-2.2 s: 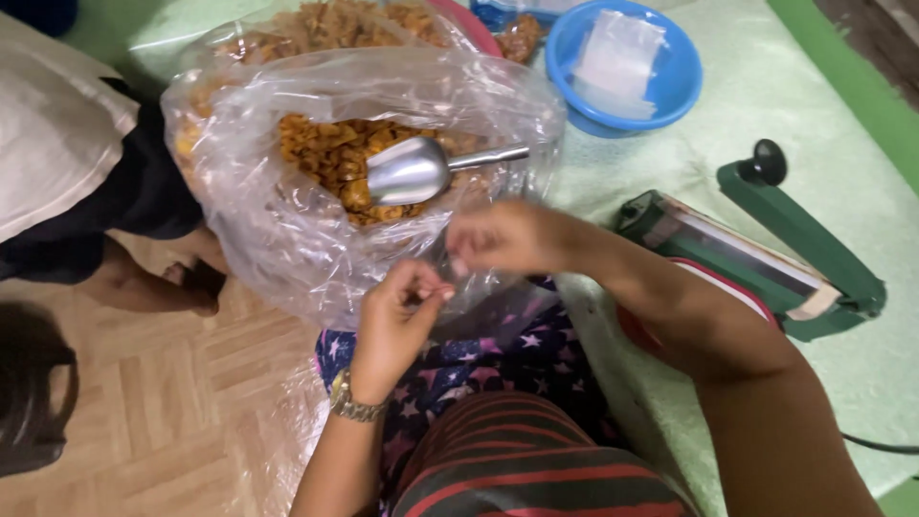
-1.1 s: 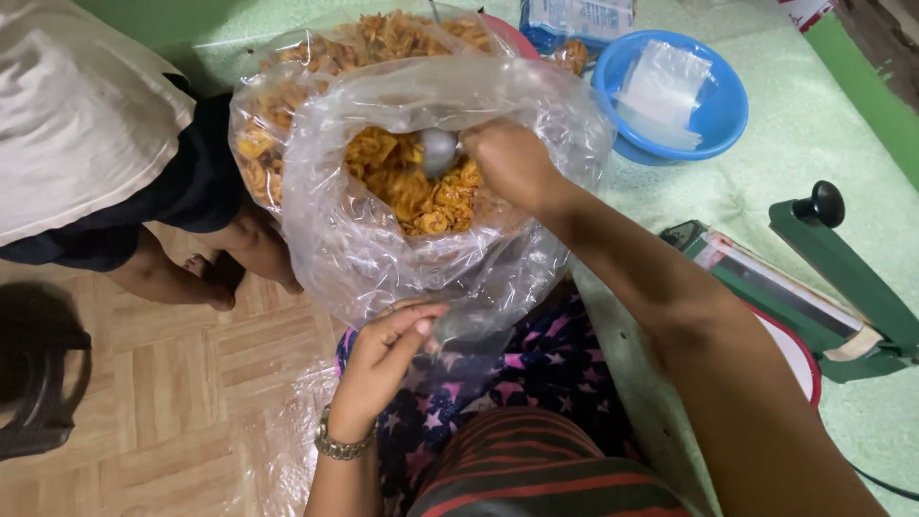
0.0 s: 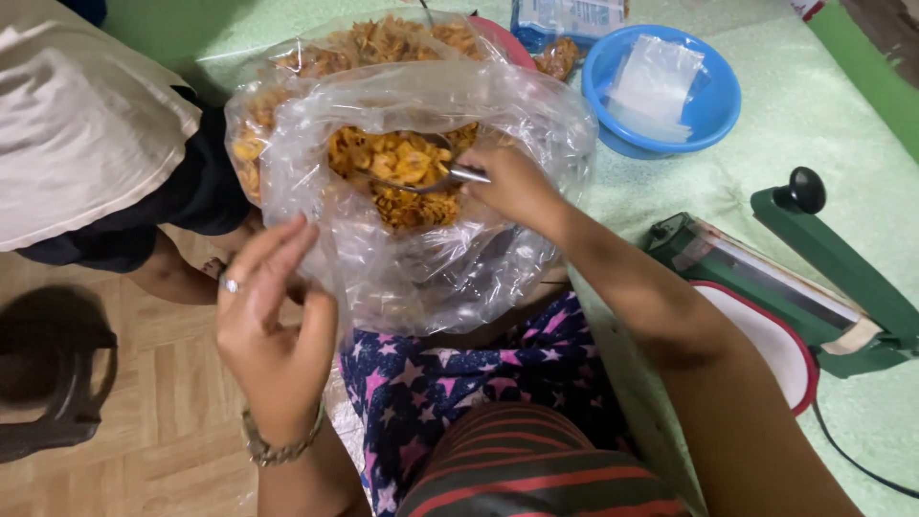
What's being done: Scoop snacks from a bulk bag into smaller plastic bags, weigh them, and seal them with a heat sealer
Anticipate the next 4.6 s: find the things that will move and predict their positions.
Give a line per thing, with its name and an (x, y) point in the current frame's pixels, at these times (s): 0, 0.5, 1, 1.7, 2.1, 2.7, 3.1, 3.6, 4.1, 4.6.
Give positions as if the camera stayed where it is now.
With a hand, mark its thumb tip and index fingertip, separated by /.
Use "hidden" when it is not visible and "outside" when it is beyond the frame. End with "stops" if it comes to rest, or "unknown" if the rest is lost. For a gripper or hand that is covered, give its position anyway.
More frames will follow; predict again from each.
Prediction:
metal scoop: (412, 164) (496, 163) (495, 168) (485, 147) (520, 136) (447, 152) stops
small clear plastic bag: (324, 280) (424, 187) (433, 194) (430, 180) (396, 171) (431, 148) (668, 216) (802, 306) (788, 314) (804, 344)
left hand: (311, 278)/(315, 230) (420, 189)/(419, 161) (434, 194)/(446, 158) (417, 179)/(427, 173) (377, 169)/(397, 133) (388, 80)/(435, 57) (616, 84)/(661, 72) (796, 374)/(794, 269) (798, 355)/(786, 277) (842, 321)/(847, 309)
right hand: (470, 190)/(458, 180) (545, 209)/(543, 181) (556, 185)/(547, 165) (554, 131)/(531, 139) (584, 160)/(576, 146) (495, 158)/(488, 77) (702, 190)/(722, 197) (822, 318)/(843, 286) (837, 345)/(850, 311) (833, 332)/(872, 320)

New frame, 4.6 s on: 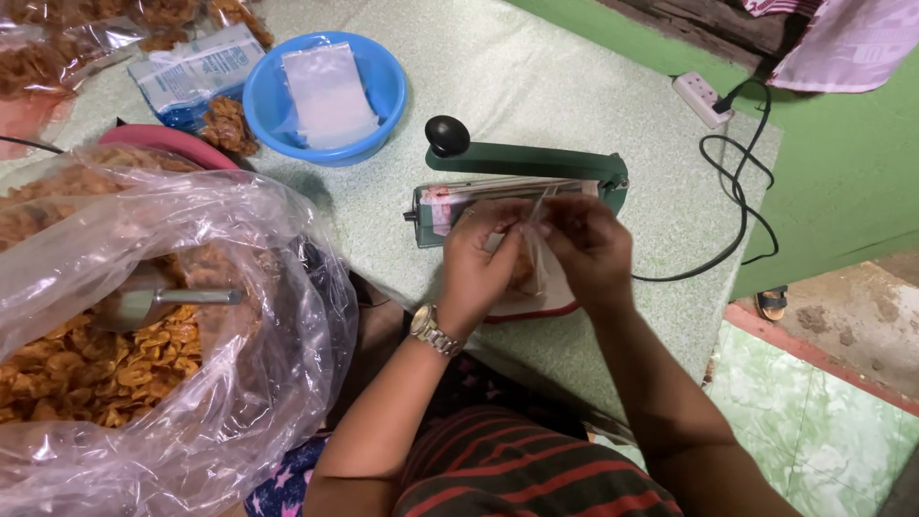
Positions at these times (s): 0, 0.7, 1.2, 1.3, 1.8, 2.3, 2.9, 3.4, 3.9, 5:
small clear plastic bag: (526, 256) (477, 238) (480, 233) (500, 242) (514, 250) (509, 246) (505, 243) (506, 245) (508, 243) (498, 225)
left hand: (530, 224)/(526, 212) (388, 206)/(386, 209) (402, 193)/(399, 191) (429, 188)/(425, 186) (446, 174)/(459, 171) (458, 170)/(462, 167) (459, 167)/(460, 165) (481, 100)/(469, 123) (479, 91)/(463, 127) (427, 49)/(466, 72)
right hand: (539, 230)/(552, 203) (456, 155)/(472, 167) (460, 142)/(454, 147) (494, 152)/(482, 148) (522, 166)/(513, 172) (523, 153)/(513, 158) (518, 146)/(518, 160) (512, 143)/(510, 146) (512, 141)/(515, 157) (505, 129)/(526, 143)

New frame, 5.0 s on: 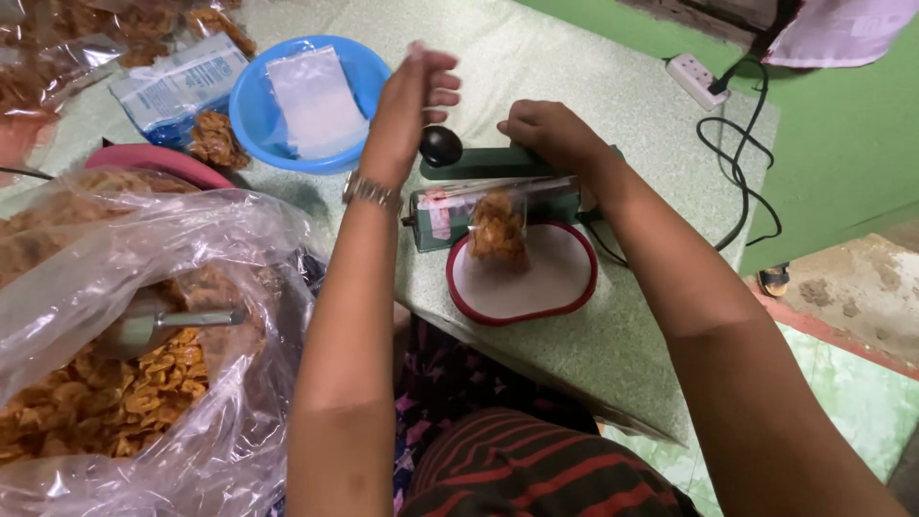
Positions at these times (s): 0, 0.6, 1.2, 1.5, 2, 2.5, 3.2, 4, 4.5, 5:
small clear plastic bag: (498, 227) (497, 219) (446, 250) (422, 254) (403, 259) (397, 343) hidden hidden hidden hidden
small clear plastic bag: hidden hidden hidden hidden hidden hidden hidden hidden (314, 120) (292, 158)
left hand: (416, 55)/(457, 73) (464, 192)/(471, 184) (396, 245)/(390, 248) (422, 294)/(396, 258) (291, 306)/(297, 290) (236, 351)/(230, 335) (161, 434)/(156, 421) (269, 308)/(264, 300) (288, 331)/(284, 321) (289, 288)/(272, 266)
right hand: (500, 128)/(522, 142) (594, 171)/(574, 184) (460, 271)/(451, 234) (426, 285)/(425, 239) (412, 268)/(407, 252) (402, 328)/(374, 321) (327, 129)/(319, 116) (322, 93)/(308, 90) (343, 142)/(352, 134) (298, 126)/(296, 133)

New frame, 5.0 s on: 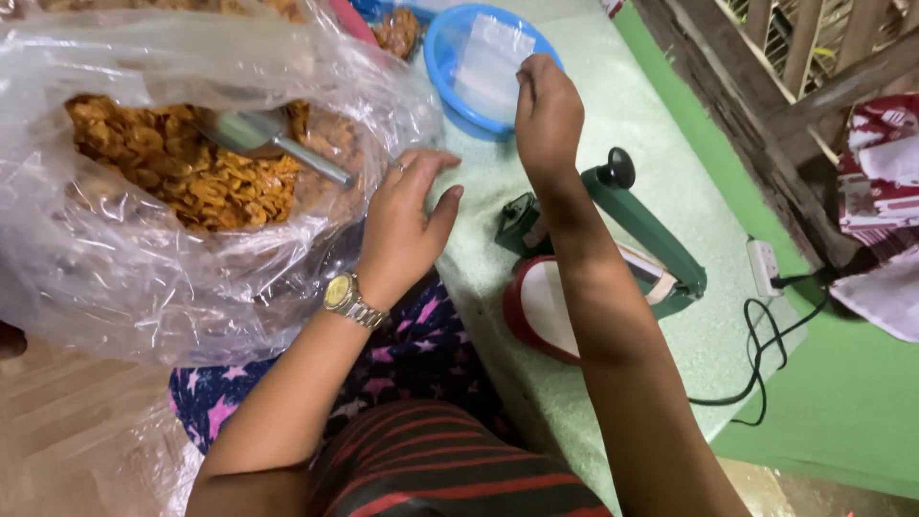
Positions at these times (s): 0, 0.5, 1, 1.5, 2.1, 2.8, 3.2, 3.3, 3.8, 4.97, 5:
metal scoop: (256, 131) (256, 131) (246, 127) (261, 50) (209, 89) (194, 112) (280, 126) (297, 134) (338, 143) (315, 131) (314, 130)
small clear plastic bag: (500, 93) (425, 220) (283, 170) (165, 128) (142, 125) (164, 208) (97, 182) (115, 178) (145, 192) (267, 166) (266, 166)
left hand: (455, 186)/(458, 160) (398, 213)/(414, 186) outside (108, 145)/(132, 143) (52, 106)/(84, 92) (56, 211)/(95, 207) outside outside/(4, 177) (102, 172)/(113, 161) (276, 169)/(286, 126) (273, 168)/(286, 131)
right hand: (527, 75)/(520, 78) (426, 184)/(434, 176) (307, 174)/(320, 161) (296, 74)/(287, 72) (272, 109)/(217, 80) (249, 136)/(238, 120) (355, 169)/(346, 150) (369, 178)/(359, 158) (404, 191)/(398, 167) (368, 137)/(361, 127) (366, 134)/(359, 121)

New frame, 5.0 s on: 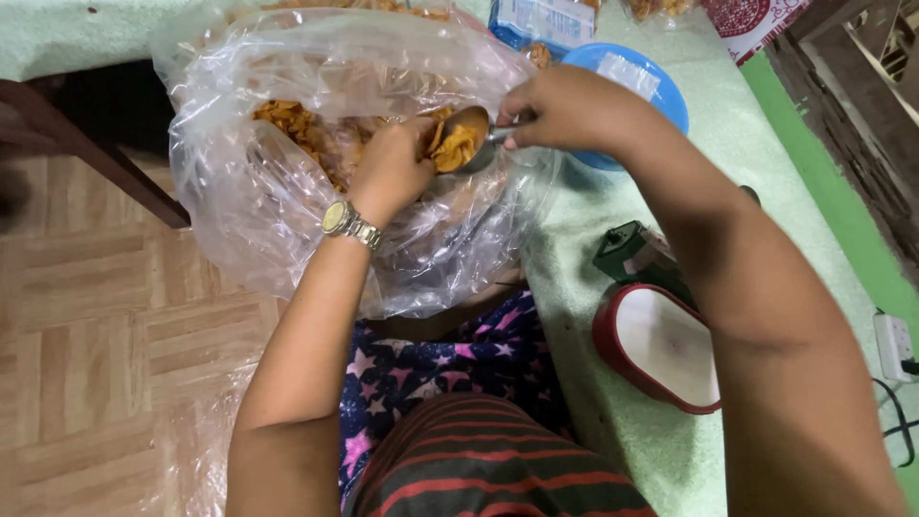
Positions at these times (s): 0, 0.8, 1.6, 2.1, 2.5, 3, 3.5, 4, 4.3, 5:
metal scoop: (464, 139) (502, 98) (447, 123) (422, 135) stops
small clear plastic bag: (416, 165) (409, 147) (435, 142) (688, 249) (749, 301) (738, 314) (770, 337) (721, 295) (678, 267) (679, 337)
green heat sealer: (639, 258) (639, 258) (639, 258) (639, 258) (639, 258) (639, 258) (639, 258) (639, 258) (639, 258) (709, 288)
left hand: (422, 167)/(438, 138) (391, 140)/(417, 109) (455, 75)/(495, 38) (648, 271)/(681, 207) (717, 340)/(719, 263) (730, 341)/(734, 283) (768, 318)/(788, 309) (661, 223)/(661, 222) (618, 195)/(616, 198) (664, 241)/(657, 239)
right hand: (512, 147)/(506, 136) (564, 99)/(561, 92) (480, 147)/(487, 124) (718, 181)/(767, 192) (805, 318)/(800, 291) (767, 336)/(758, 310) (772, 335)/(785, 325) (764, 243)/(773, 255) (699, 195)/(698, 193) (726, 282)/(713, 270)

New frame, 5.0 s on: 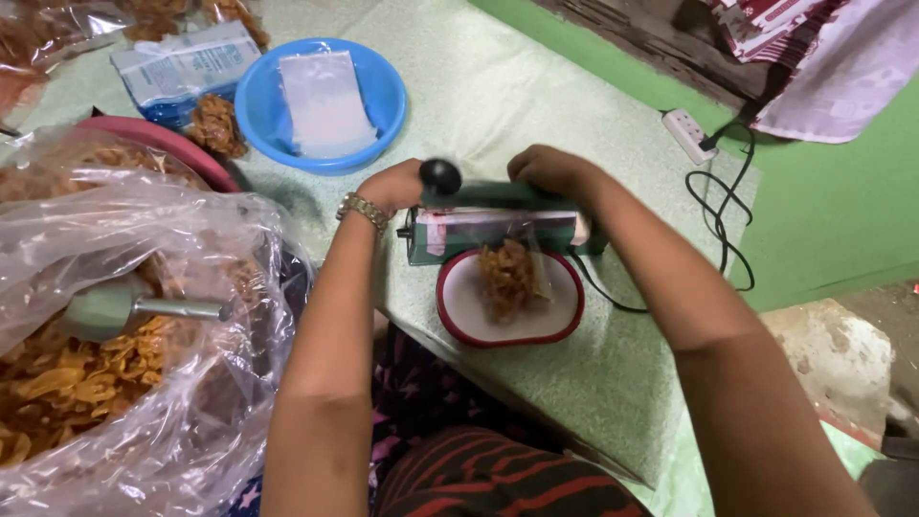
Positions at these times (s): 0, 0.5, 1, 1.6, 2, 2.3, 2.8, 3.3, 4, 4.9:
small clear plastic bag: (511, 273) (497, 261) (493, 258) (495, 259) (493, 255) (491, 256) (480, 240) (482, 249) (381, 268) hidden
left hand: (445, 197)/(443, 195) (453, 180)/(454, 178) (471, 119)/(457, 156) (468, 122)/(457, 158) (468, 116)/(460, 153) (474, 117)/(452, 160) (428, 107)/(438, 118) (472, 235)/(427, 195) (365, 307)/(310, 259) (213, 412)/(200, 394)
right hand: (520, 191)/(505, 188) (519, 179)/(506, 178) (503, 172)/(510, 185) (503, 169)/(514, 182) (503, 168)/(517, 181) (497, 165)/(516, 175) (583, 151)/(572, 164) (496, 249)/(504, 231) (412, 286)/(417, 217) unknown

